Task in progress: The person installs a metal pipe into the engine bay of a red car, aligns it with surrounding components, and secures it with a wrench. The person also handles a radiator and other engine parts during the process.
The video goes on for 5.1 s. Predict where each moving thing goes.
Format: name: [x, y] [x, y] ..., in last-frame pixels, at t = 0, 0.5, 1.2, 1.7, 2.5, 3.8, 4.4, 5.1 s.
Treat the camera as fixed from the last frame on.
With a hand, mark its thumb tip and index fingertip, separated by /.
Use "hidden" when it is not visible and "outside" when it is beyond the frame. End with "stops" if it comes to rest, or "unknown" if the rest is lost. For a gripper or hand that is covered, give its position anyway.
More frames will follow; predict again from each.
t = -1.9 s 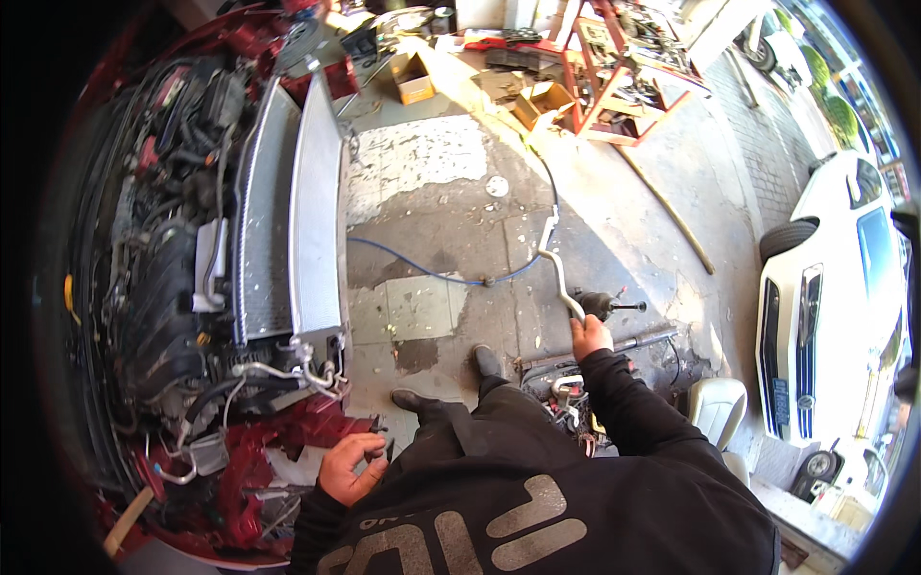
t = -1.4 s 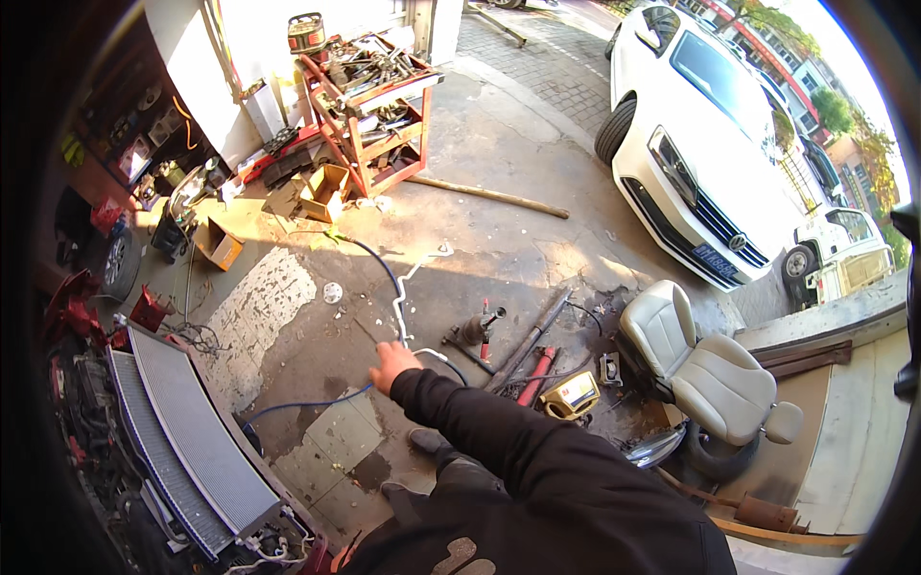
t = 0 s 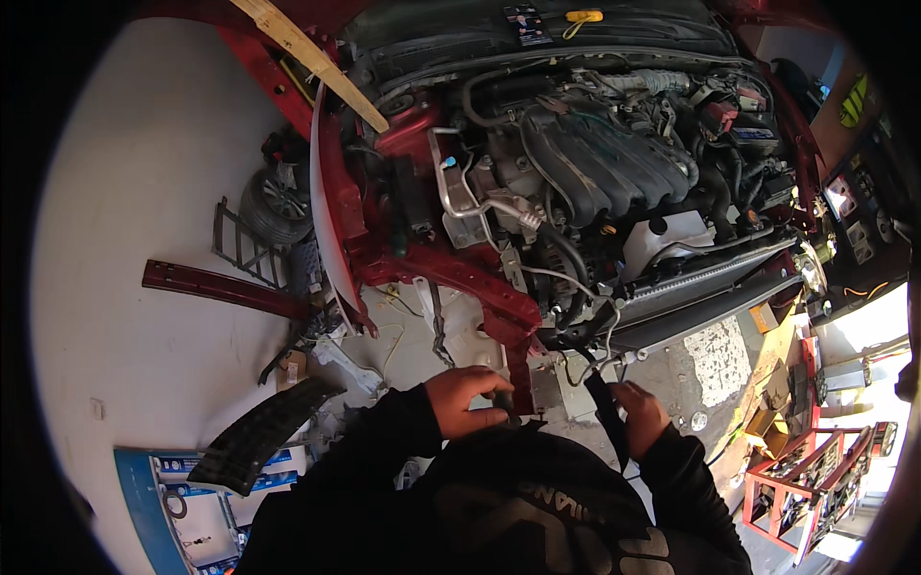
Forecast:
aluminium pipe with blue cap and black hose: [482, 208] [470, 215] [483, 238] [486, 241] [486, 242] [488, 242] [476, 229] [479, 231]
left hand: [499, 415]/[504, 386] [439, 163]/[418, 158] [454, 176]/[443, 193] [456, 182]/[444, 189] [452, 183]/[440, 189] [448, 217]/[450, 194] [446, 226]/[445, 171] [458, 218]/[445, 176]
right hand: [604, 412]/[608, 389] [521, 228]/[524, 209] [463, 148]/[467, 145] [462, 134]/[466, 145] [459, 130]/[464, 142] [462, 129]/[463, 140] [531, 201]/[529, 189] [561, 262]/[569, 259]

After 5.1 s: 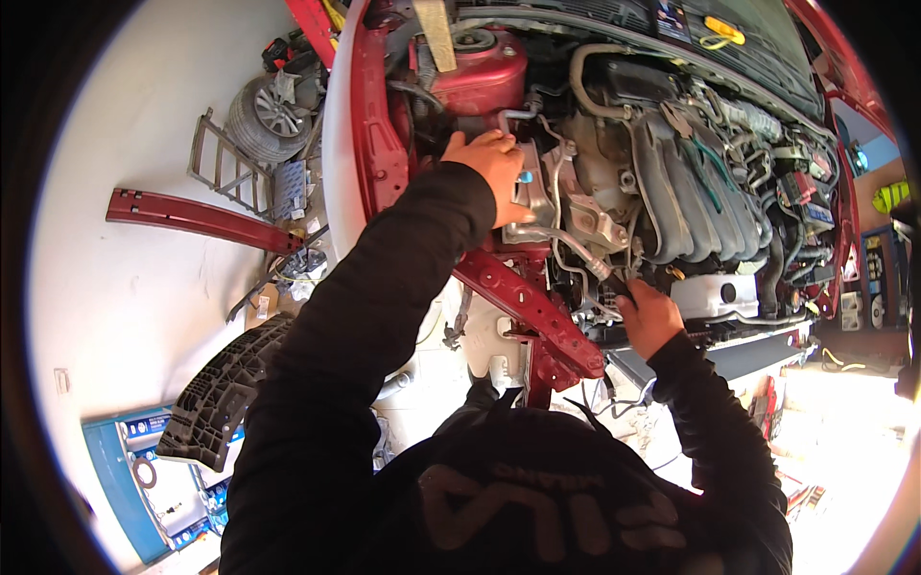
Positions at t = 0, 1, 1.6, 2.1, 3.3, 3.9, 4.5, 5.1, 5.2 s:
thin bent metal line: [593, 303] [609, 303] [613, 305] [612, 306] [605, 300] [599, 299] [595, 295] [631, 327] [640, 335]
silver condenser radiator: [727, 356] [727, 356] [727, 356] [727, 356] [727, 356] [727, 356] [727, 356] [736, 387] [738, 393]
left hand: [521, 214]/[514, 152] [561, 181]/[538, 175] [561, 178]/[532, 170] [556, 177]/[524, 169] [548, 174]/[522, 161] [548, 172]/[525, 158] [548, 171]/[528, 158] [637, 382]/[645, 357] [650, 419]/[651, 397]
right hand: [623, 296]/[629, 292] [608, 265]/[591, 290] [624, 327]/[629, 315] [661, 329]/[663, 310] [673, 386]/[659, 397] [646, 393]/[655, 376] [642, 393]/[650, 376] [704, 388]/[709, 379] [698, 383]/[703, 374]

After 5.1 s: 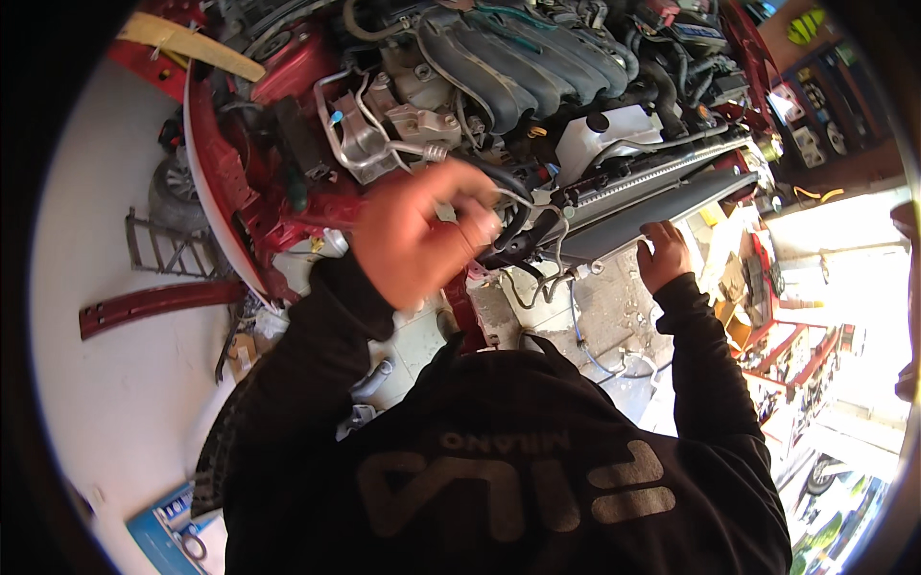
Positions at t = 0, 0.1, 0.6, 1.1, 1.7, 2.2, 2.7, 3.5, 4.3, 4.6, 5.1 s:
silver condenser radiator: [659, 214] [662, 217] [677, 227] [675, 220] [670, 219] [671, 225] [660, 227] [659, 206] stops
left hand: [478, 230]/[481, 203] [542, 275]/[540, 252] [569, 200]/[560, 222] [545, 203]/[549, 233] [556, 205]/[548, 235] [498, 311]/[492, 311] [466, 369]/[445, 357] [407, 349]/[390, 327] [403, 339]/[389, 318] [405, 338]/[388, 320] [408, 351]/[390, 336]
right hand: [644, 242]/[645, 230] [631, 237]/[632, 225] [603, 256]/[601, 242] [596, 254]/[597, 242] [595, 250]/[597, 237] [609, 254]/[609, 237] [607, 232]/[605, 222] [524, 269]/[516, 243] [507, 192]/[503, 159] [494, 192]/[488, 153] [493, 194]/[487, 154]

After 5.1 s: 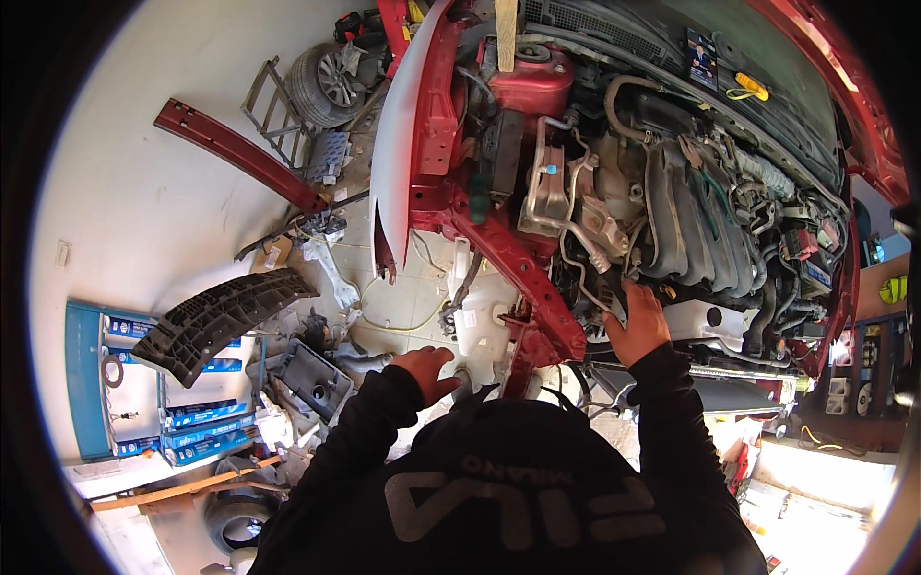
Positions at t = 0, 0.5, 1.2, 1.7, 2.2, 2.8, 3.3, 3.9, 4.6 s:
left hand: [455, 383]/[445, 359] [458, 384]/[448, 360] [436, 474]/[424, 470] [415, 468]/[407, 467] [394, 430]/[391, 422] [596, 330]/[601, 317] [565, 282]/[557, 264] [540, 172]/[514, 139] [545, 273]/[532, 259]
right hand: [611, 316]/[628, 283] [606, 323]/[627, 286] [552, 300]/[558, 278] [554, 305]/[557, 282] [514, 413]/[522, 394] [535, 509]/[544, 502] [485, 521]/[482, 523] [524, 477]/[521, 491] [545, 518]/[552, 517]

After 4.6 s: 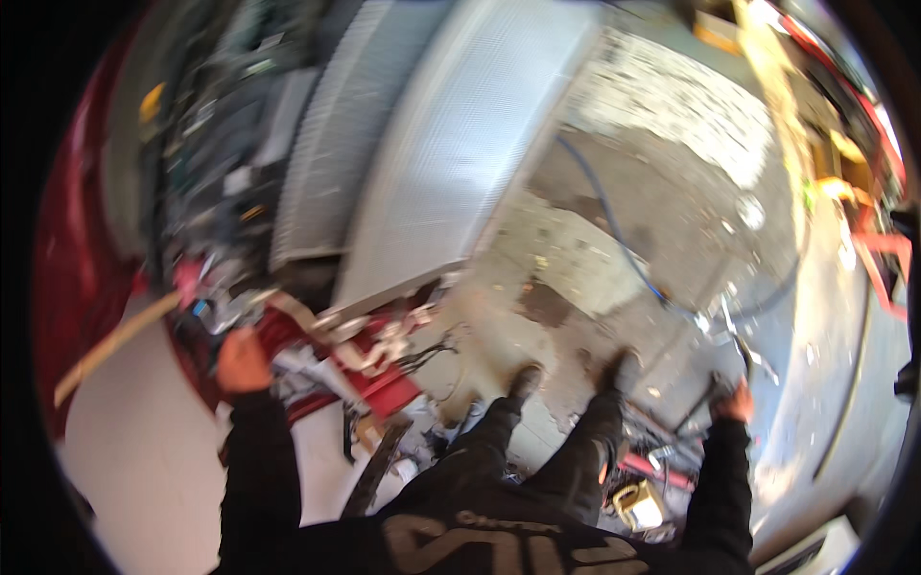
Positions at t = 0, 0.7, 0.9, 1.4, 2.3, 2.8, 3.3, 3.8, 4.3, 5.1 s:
bent aluminium pipe with rubber hose and bracket: [727, 313] [625, 400] [429, 394] [331, 426] [322, 442] [324, 451] [316, 462] [284, 474] [272, 472] [249, 485]
left hand: [252, 336]/[248, 339] [236, 361]/[232, 341] [222, 497]/[220, 430] [237, 463]/[239, 458] [236, 484]/[232, 475] [248, 493]/[240, 481] [247, 502]/[238, 485] [235, 496]/[228, 483] [220, 494]/[217, 480] [234, 504]/[227, 491]
right hand: [721, 385]/[729, 374] outside outside outside [240, 527]/[213, 509] [316, 525]/[321, 521] [326, 528]/[332, 522] [322, 525]/[326, 517] [320, 527]/[328, 510] [249, 548]/[234, 527]

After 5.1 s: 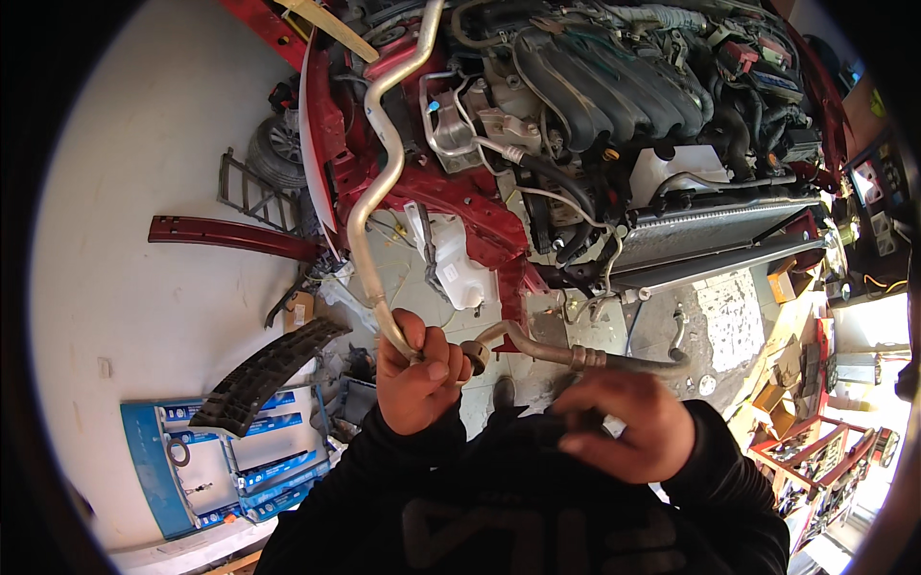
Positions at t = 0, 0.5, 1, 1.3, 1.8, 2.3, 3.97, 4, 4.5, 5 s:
bent aluminium pipe with rubber hose and bracket: [469, 354] [435, 378] [457, 391] [464, 395] [468, 402] [646, 360] hidden hidden hidden hidden
left hand: [441, 370]/[417, 343] [434, 394]/[405, 366] [479, 420]/[451, 390] [485, 432]/[454, 401] [481, 440]/[468, 401] [442, 353]/[443, 347] [422, 216]/[413, 202] [425, 197]/[416, 184] [451, 146]/[436, 143] [447, 150]/[433, 139]
right hand: [572, 442]/[568, 415] [581, 430]/[585, 399] [571, 445]/[580, 421] [566, 454]/[580, 432] [564, 462]/[580, 444] [668, 448]/[669, 451] [569, 221]/[570, 201] [555, 203]/[557, 183] [497, 161]/[509, 156] [478, 120]/[486, 111]

